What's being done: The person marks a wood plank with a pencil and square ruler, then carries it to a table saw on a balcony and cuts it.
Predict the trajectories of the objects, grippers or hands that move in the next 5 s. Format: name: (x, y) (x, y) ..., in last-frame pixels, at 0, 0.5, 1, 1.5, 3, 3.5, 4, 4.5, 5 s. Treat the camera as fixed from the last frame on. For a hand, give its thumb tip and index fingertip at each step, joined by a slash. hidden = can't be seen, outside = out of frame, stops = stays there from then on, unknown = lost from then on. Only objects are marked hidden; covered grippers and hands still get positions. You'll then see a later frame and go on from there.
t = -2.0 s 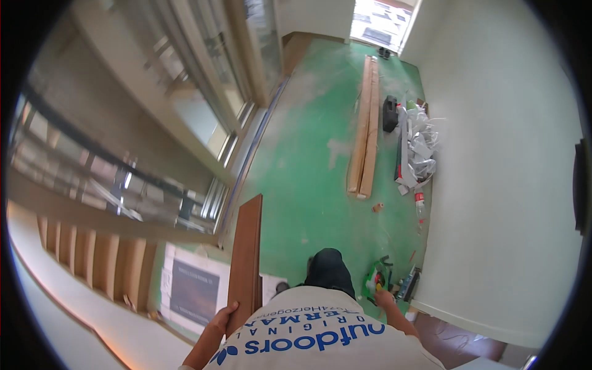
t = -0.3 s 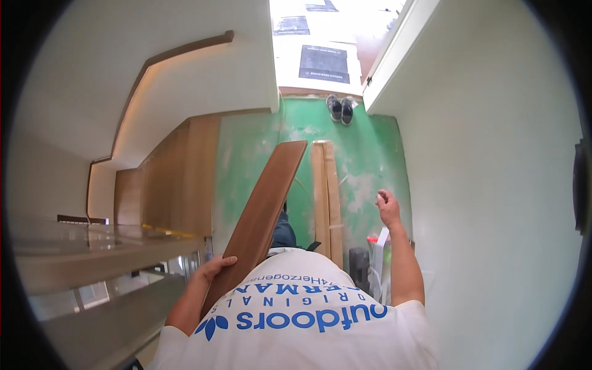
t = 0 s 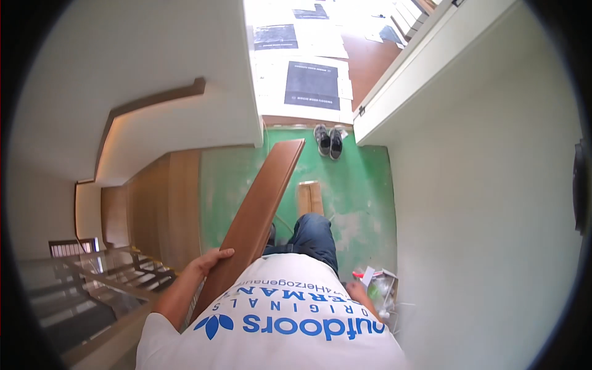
long brown wood plank: (250, 227) (299, 103) (311, 24) outside outside outside outside outside outside
left hand: (241, 249)/(249, 252) (282, 109)/(284, 123) (306, 21)/(306, 34) outside outside outside outside outside outside
right hand: (359, 286)/(359, 287) (397, 165)/(397, 167) (375, 37)/(375, 39) (389, 48)/(389, 51) outside outside outside outside outside

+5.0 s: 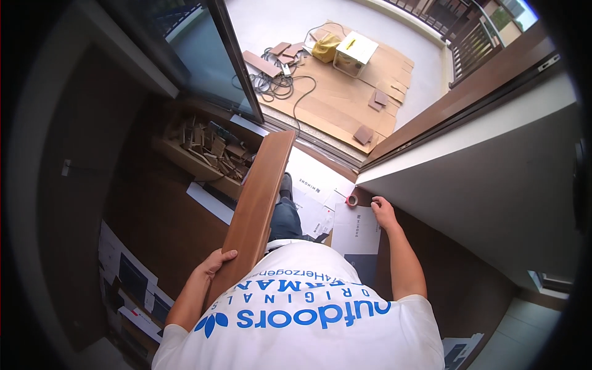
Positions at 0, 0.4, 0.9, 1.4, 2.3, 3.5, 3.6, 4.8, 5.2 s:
long brown wood plank: (250, 220) (258, 106) (292, 43) (293, 34) (290, 59) hidden hidden (292, 66) (294, 59)
stack of small wood offcuts: (378, 100) (378, 100) (378, 100) (378, 100) (378, 100) (375, 95) (372, 94) (364, 89) (364, 89)
left hand: (239, 249)/(240, 251) (248, 121)/(249, 135) (294, 44)/(288, 57) (295, 30)/(289, 36) (289, 64)/(284, 67) unknown
right hand: (372, 204)/(373, 200) (342, 143)/(344, 140) (354, 87)/(358, 91) (373, 76)/(377, 81) (371, 92)/(371, 94) (376, 98)/(381, 104) (374, 97)/(379, 104) (379, 44)/(380, 51) (383, 39)/(384, 40)

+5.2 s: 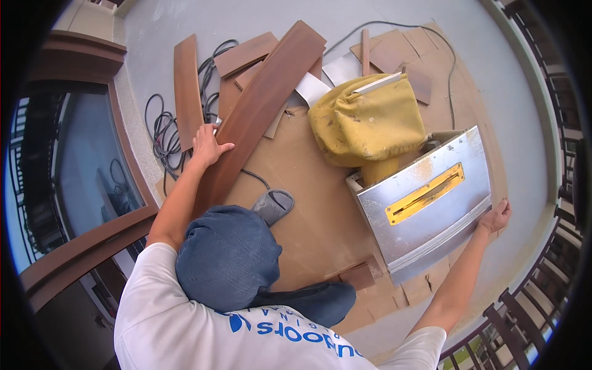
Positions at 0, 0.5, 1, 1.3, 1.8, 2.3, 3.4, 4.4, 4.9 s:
long brown wood plank: (248, 116) (252, 121) (239, 125) (222, 145) hidden hidden (459, 171) stops
left hand: (232, 146)/(216, 128) (241, 142)/(229, 127) (243, 152)/(235, 141) (207, 149)/(204, 138) unknown
right hand: (505, 200)/(505, 198) (372, 319)/(375, 316) (349, 329)/(355, 326) (345, 332)/(351, 331) (362, 337)/(369, 334) outside/(437, 337) (466, 247)/(465, 241) (463, 240)/(460, 242) (462, 241)/(460, 241)

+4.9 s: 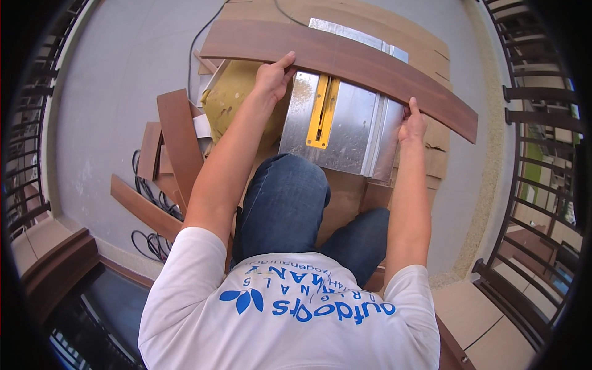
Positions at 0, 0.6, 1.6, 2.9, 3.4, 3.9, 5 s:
long brown wood plank: (344, 58) (342, 58) (342, 61) (342, 65) (341, 68) (340, 71) (338, 76)
left hand: (292, 53)/(291, 53) (292, 56)/(291, 55) (291, 58)/(290, 57) (290, 62)/(288, 61) (290, 65)/(287, 64) (289, 68)/(287, 67) unknown
right hand: (412, 98)/(412, 99) (412, 99)/(413, 100) (412, 101)/(413, 103) (411, 105)/(412, 108) (411, 109)/(411, 111) (411, 111)/(412, 113) (411, 118)/(410, 120)

